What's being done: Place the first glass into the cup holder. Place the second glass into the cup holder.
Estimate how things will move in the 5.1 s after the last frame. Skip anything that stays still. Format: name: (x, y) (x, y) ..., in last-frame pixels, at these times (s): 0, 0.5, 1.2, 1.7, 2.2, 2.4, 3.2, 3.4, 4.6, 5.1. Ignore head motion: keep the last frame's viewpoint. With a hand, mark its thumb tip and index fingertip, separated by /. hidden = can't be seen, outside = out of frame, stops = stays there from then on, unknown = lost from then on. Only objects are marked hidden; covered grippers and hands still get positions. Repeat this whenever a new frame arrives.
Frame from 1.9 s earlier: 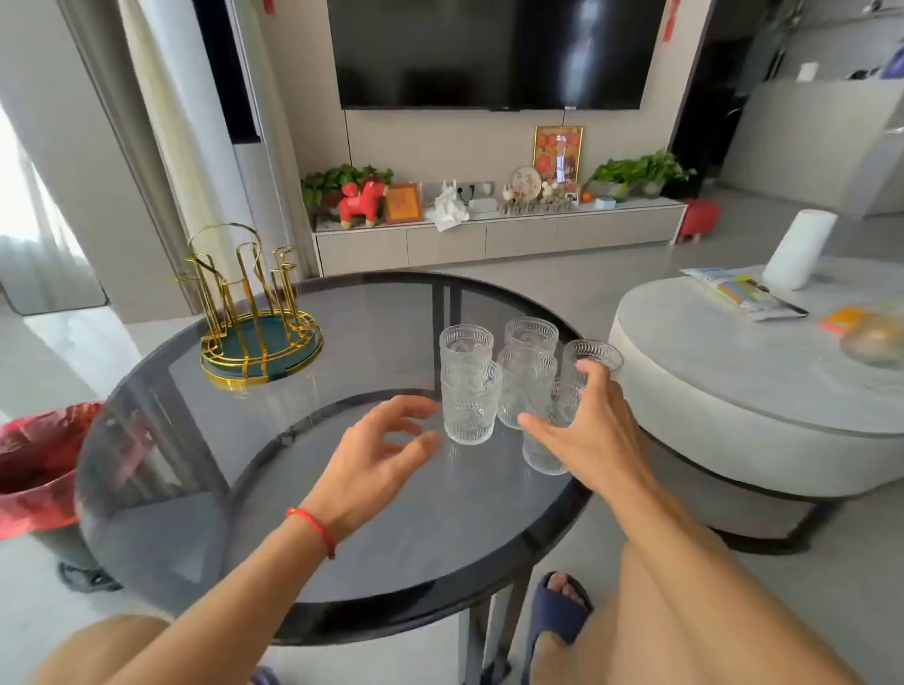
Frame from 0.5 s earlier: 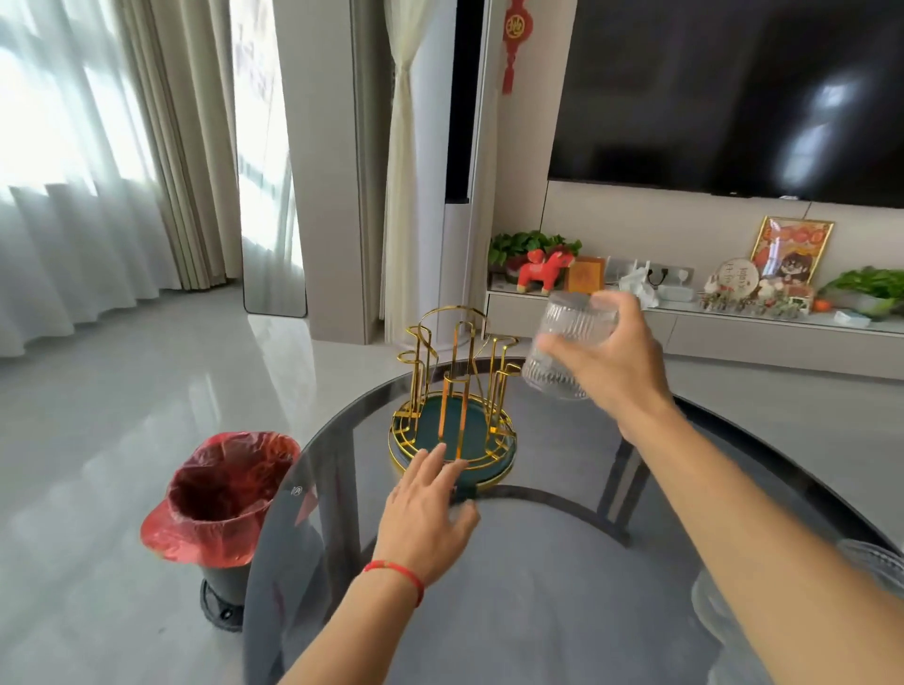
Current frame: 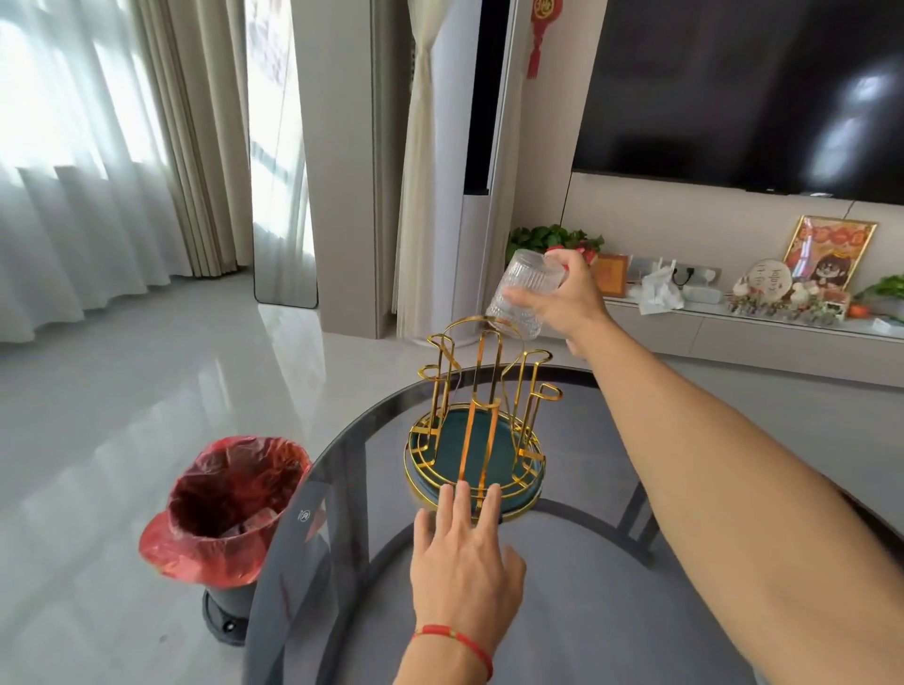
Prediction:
ribbed clear glass: (524, 294) (489, 356) (490, 364) stops
ribbed clear glass: outside outside outside outside outside outside (592, 512) (599, 447) (439, 328) (434, 365)
left hand: (514, 552)/(496, 490) (494, 549)/(493, 480) (500, 556)/(501, 484) outside/(661, 600) outside/(722, 659) outside (553, 490)/(566, 490) (510, 551)/(499, 493) (484, 531)/(479, 473) (484, 531)/(480, 475)
right hand: (504, 292)/(543, 256) (486, 370)/(492, 319) (556, 378)/(549, 329) outside/(805, 590) outside outside (570, 577)/(595, 482) (582, 459)/(601, 388) (421, 322)/(456, 284) (433, 347)/(453, 324)

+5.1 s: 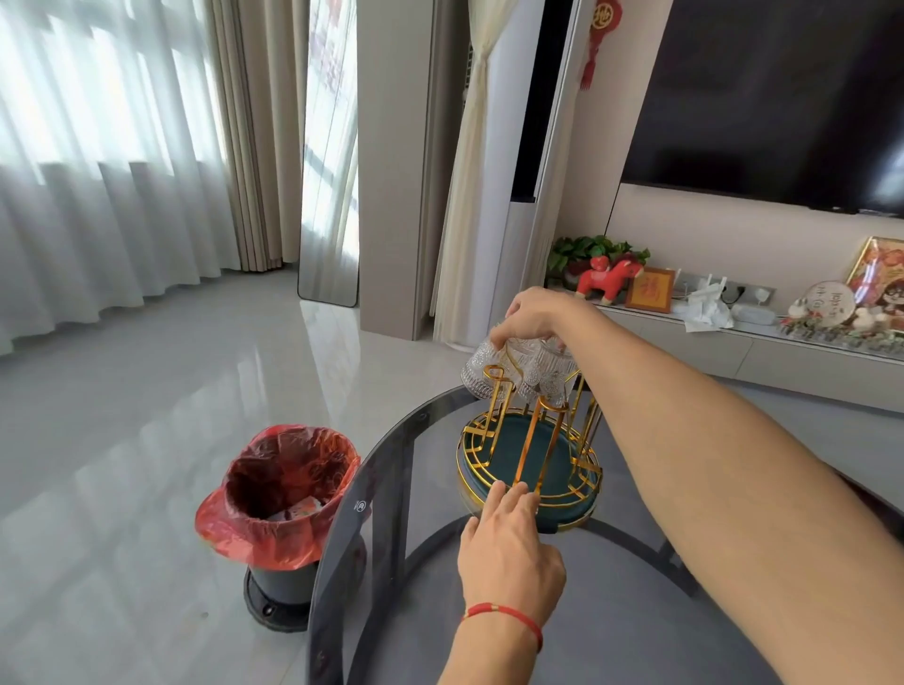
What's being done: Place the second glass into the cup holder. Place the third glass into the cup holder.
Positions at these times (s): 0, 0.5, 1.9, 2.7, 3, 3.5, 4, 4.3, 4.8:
ribbed clear glass: hidden hidden outside (696, 504) (691, 360) (614, 357) (598, 391) stops
left hand: (541, 537)/(537, 480) (544, 534)/(541, 489) (726, 630)/(746, 671) (572, 534)/(561, 497) (563, 559)/(559, 493) (557, 561)/(559, 490) (561, 562)/(559, 489) (565, 571)/(559, 500) (679, 681)/(694, 619)
right hand: (494, 347)/(512, 326) (529, 283)/(529, 303) outside/(846, 593) (672, 494)/(719, 438) (674, 346)/(730, 317) (590, 353)/(636, 312) (580, 393)/(598, 352) (601, 385)/(633, 344) outside

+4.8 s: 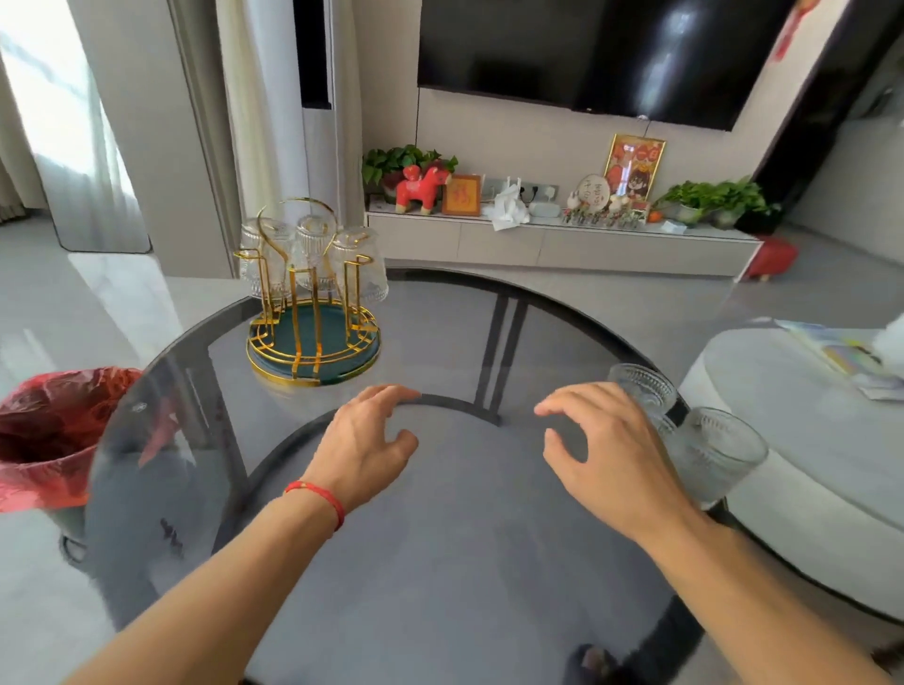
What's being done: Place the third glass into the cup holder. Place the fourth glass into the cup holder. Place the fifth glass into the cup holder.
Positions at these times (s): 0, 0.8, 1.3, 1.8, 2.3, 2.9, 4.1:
ribbed clear glass: hidden (612, 457) (451, 413) (399, 290) (360, 241) (353, 288) (357, 285)
ribbed clear glass: (640, 397) (640, 397) (640, 397) (640, 397) (640, 397) (640, 397) (620, 410)
left hand: (406, 432)/(419, 394) (472, 455)/(487, 427) (452, 366)/(429, 373) (366, 386)/(352, 360) (357, 402)/(336, 350) (357, 404)/(337, 352) (469, 440)/(469, 403)
right hand: (554, 431)/(543, 418) (584, 458)/(623, 397) (453, 451)/(477, 360) (367, 291)/(416, 252) (337, 236)/(389, 200) (333, 289)/(376, 238) (598, 395)/(617, 362)

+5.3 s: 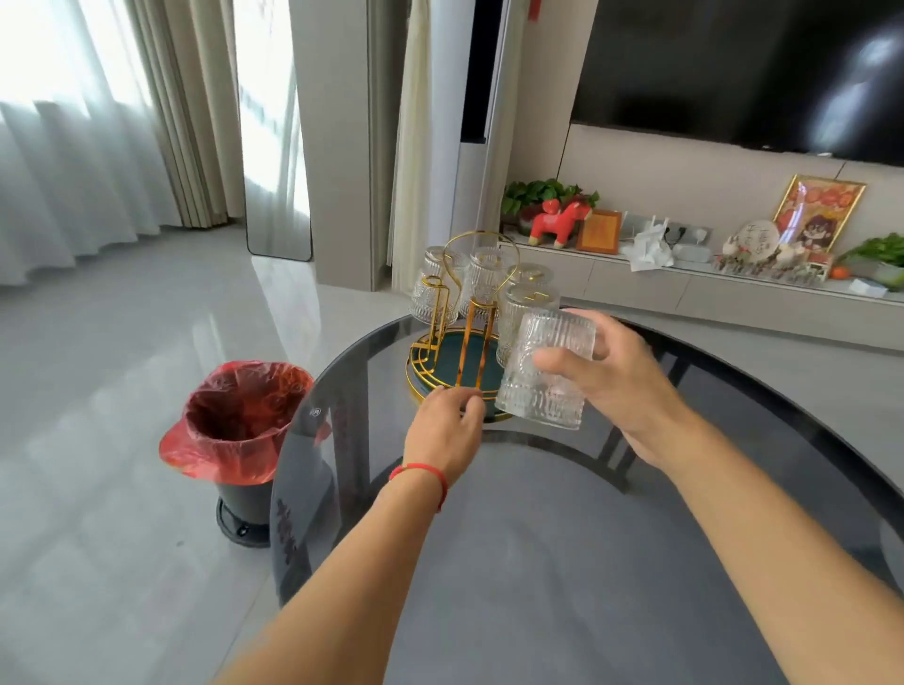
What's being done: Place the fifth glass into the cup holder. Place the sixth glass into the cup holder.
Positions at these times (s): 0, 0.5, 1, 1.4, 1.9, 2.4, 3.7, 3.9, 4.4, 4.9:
ribbed clear glass: (547, 369) (462, 238) (434, 296) (426, 311) stops
ribbed clear glass: outside outside outside outside outside outside (567, 372) (519, 293) (487, 264) (478, 308)
left hand: (476, 395)/(489, 401) (469, 432)/(478, 379) (468, 432)/(478, 383) (467, 439)/(487, 397) (584, 454)/(592, 415) (666, 551)/(676, 495) (473, 370)/(489, 393) (492, 408)/(491, 394) (473, 442)/(483, 393) (475, 445)/(478, 389)
right hand: (529, 356)/(547, 313) (439, 226)/(491, 183) (414, 292)/(465, 258) (416, 304)/(452, 279) (687, 484)/(683, 461) outside (537, 368)/(579, 336) (489, 290)/(548, 253) (457, 265)/(522, 220) (451, 311)/(486, 270)

